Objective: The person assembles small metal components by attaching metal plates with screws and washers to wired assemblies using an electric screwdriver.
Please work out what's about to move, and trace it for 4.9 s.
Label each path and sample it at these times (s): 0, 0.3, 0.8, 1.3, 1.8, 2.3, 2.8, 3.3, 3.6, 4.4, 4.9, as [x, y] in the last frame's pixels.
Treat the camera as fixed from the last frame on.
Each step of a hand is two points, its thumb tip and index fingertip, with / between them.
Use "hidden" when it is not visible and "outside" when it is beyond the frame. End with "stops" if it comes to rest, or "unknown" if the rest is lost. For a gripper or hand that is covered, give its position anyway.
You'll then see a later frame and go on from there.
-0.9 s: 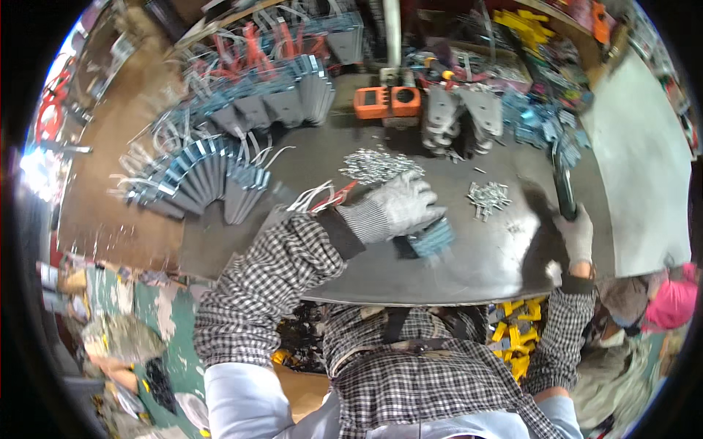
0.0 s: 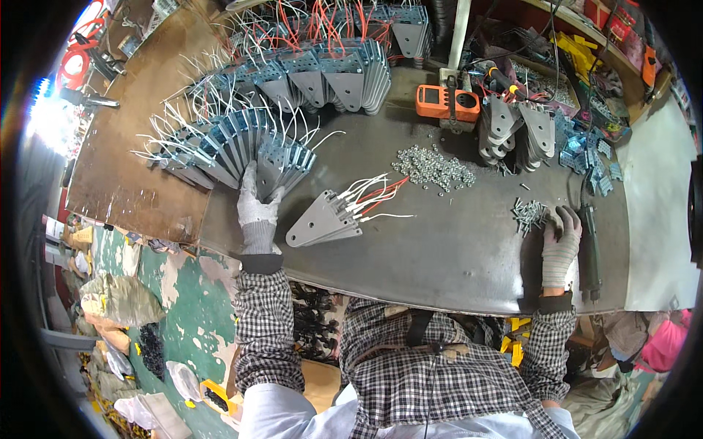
grey triangular plate with white wires: [315, 216] [315, 216] [265, 173] [459, 237] [455, 243] [453, 236] [454, 234] [450, 235] [457, 235] [467, 236] [491, 250]
blue perforated metal plate: hidden hidden [598, 179] [534, 201] [455, 223] [453, 217] [455, 209] [450, 213] [457, 209] [463, 208] [492, 212]
small silver screws: hidden hidden hidden hidden hidden hidden hidden hidden [526, 220] [513, 207] hidden
left hand: [279, 190]/[252, 163] [273, 202]/[245, 176] [292, 205]/[273, 178] [470, 217]/[489, 220] [475, 228]/[482, 231] [469, 223]/[471, 225] [470, 222]/[475, 222] [466, 221]/[472, 225] [471, 219]/[480, 225] [475, 224]/[483, 224] [494, 233]/[496, 235]
right hand: [553, 224]/[560, 209] [553, 227]/[561, 211] [604, 188]/[607, 176] [596, 185]/[594, 172] [527, 197]/[529, 187] [545, 200]/[540, 192] [549, 207]/[546, 195] [550, 233]/[546, 219] [533, 240]/[532, 229] [515, 228]/[515, 211] [505, 226]/[509, 217]

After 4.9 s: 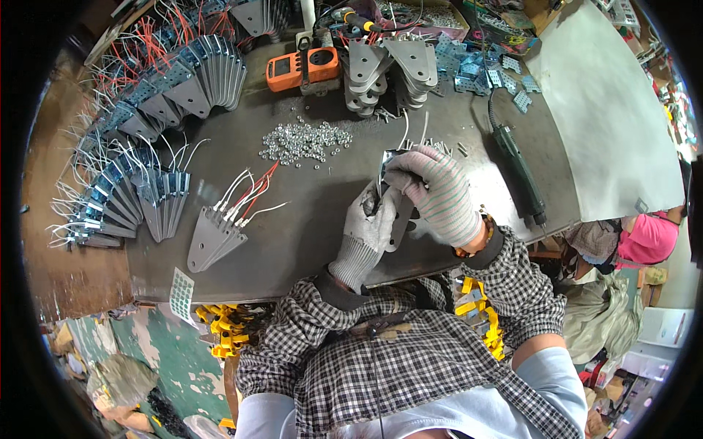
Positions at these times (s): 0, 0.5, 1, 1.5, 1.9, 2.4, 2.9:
grey triangular plate with white wires: [398, 206] [421, 200] [513, 159] [507, 168] [431, 174] [388, 184] [376, 183]
blue perforated metal plate: [393, 164] [416, 156] [517, 138] [507, 139] [473, 145] [425, 154] [376, 165]
blue perforated metal plate: hidden hidden hidden [499, 109] [419, 152] [374, 163] [367, 166]
left hand: [389, 189]/[395, 190] [417, 194]/[428, 190] [479, 112]/[475, 99] [480, 100]/[473, 86] [393, 147]/[390, 137] [360, 155]/[361, 151] [345, 140]/[341, 141]
right hand: [392, 180]/[395, 169] [418, 186]/[411, 170] [505, 172]/[527, 143] [511, 174]/[510, 138] [446, 196]/[438, 141] [396, 208]/[399, 152] [381, 216]/[389, 161]

